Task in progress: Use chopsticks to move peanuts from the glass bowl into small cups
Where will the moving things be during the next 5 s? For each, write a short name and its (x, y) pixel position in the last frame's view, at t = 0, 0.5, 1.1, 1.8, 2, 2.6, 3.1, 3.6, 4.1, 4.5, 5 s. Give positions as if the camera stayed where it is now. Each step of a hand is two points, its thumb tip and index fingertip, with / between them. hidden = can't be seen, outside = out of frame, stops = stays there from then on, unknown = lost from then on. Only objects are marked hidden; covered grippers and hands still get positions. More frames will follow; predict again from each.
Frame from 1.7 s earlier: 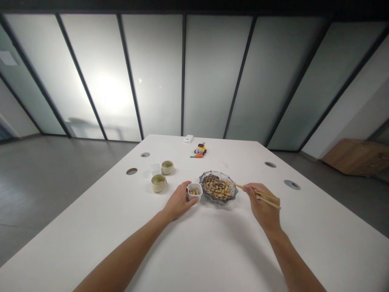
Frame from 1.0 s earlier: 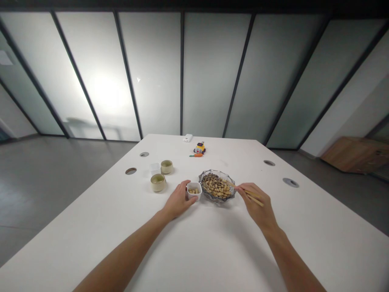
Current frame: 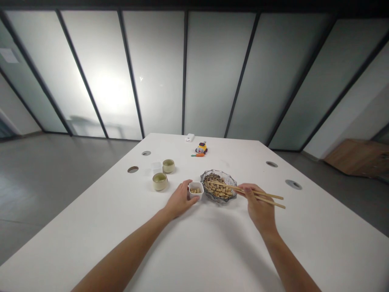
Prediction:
pair of wooden chopsticks: (244, 191) (248, 194) (255, 191) (234, 196) (254, 192) (246, 195) (253, 190) (240, 193) (249, 194) stops
right hand: (244, 186)/(239, 189) (242, 187)/(240, 192) (252, 182)/(248, 186) (235, 190)/(230, 192) (251, 185)/(245, 188) (238, 190)/(237, 193) (250, 183)/(247, 186) (244, 186)/(237, 189) (244, 186)/(241, 191) (240, 187)/(238, 192) (241, 188)/(239, 192)

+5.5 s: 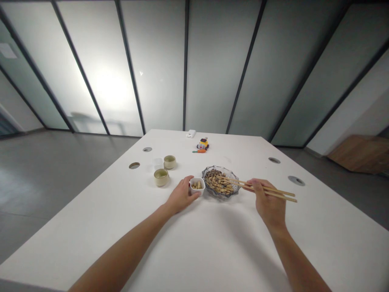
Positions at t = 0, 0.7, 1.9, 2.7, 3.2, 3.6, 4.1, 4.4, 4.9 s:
pair of wooden chopsticks: (255, 187) (259, 190) (257, 189) (237, 194) (255, 189) (251, 190) (253, 189) (238, 194) (259, 190)
right hand: (252, 180)/(247, 183) (257, 183)/(250, 187) (250, 183)/(249, 188) (236, 187)/(231, 189) (248, 184)/(247, 188) (244, 187)/(243, 189) (252, 181)/(247, 184) (235, 188)/(231, 191) (253, 180)/(249, 186)

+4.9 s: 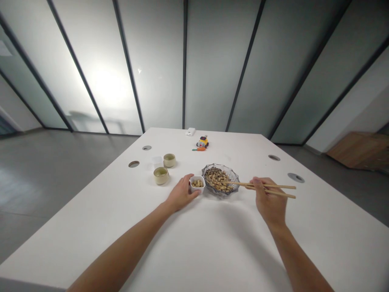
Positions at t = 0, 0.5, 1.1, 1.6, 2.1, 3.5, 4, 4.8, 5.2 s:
pair of wooden chopsticks: (260, 187) (247, 189) (253, 187) (237, 192) (260, 187) (239, 189) (256, 186) (252, 189) (256, 184)
right hand: (255, 177)/(250, 183) (241, 184)/(238, 188) (249, 180)/(244, 184) (235, 186)/(231, 189) (253, 179)/(249, 183) (241, 182)/(235, 185) (250, 179)/(246, 182) (244, 181)/(241, 184) (252, 177)/(249, 180)

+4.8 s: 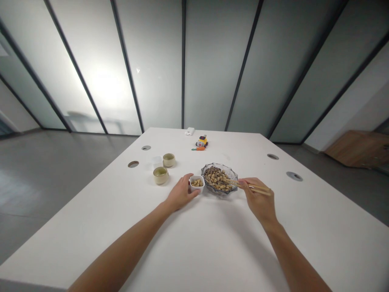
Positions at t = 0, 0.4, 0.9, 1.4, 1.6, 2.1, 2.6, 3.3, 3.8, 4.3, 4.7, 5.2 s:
pair of wooden chopsticks: (249, 187) (253, 183) (241, 186) (249, 184) (260, 184) (247, 187) (251, 187) (250, 188) (251, 188) (253, 187) (251, 187) (242, 187)
right hand: (241, 180)/(238, 183) (249, 176)/(246, 179) (242, 181)/(236, 184) (251, 177)/(245, 180) (258, 175)/(251, 180) (243, 181)/(241, 188) (244, 181)/(242, 187) (240, 183)/(239, 186) (243, 181)/(241, 187) (245, 179)/(242, 185) (247, 177)/(242, 181) (241, 181)/(236, 183)

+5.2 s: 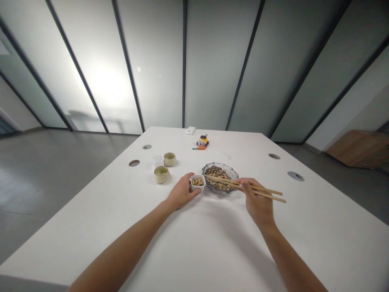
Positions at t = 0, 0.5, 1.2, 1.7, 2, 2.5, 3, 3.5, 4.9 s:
pair of wooden chopsticks: (243, 187) (255, 186) (251, 188) (256, 185) (240, 184) (261, 187) (253, 187) (255, 187) (250, 187)
right hand: (242, 180)/(236, 183) (247, 179)/(243, 183) (241, 181)/(240, 185) (250, 176)/(246, 180) (244, 178)/(238, 183) (255, 178)/(250, 183) (246, 181)/(244, 188) (247, 180)/(244, 185) (245, 180)/(241, 184)

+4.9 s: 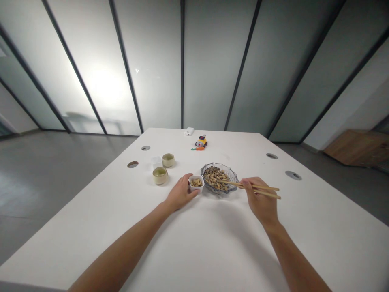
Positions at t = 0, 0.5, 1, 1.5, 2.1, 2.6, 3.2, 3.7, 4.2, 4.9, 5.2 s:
pair of wooden chopsticks: (249, 187) (248, 189) (245, 190) (253, 188) (250, 189) (243, 191) (243, 191) (242, 192) (236, 193) stops
right hand: (244, 180)/(240, 184) (244, 180)/(240, 187) (239, 183)/(238, 189) (250, 180)/(243, 184) (246, 183)/(240, 187) (237, 183)/(235, 189) (240, 186)/(234, 187) (236, 187)/(233, 190) (229, 190)/(226, 191) stops

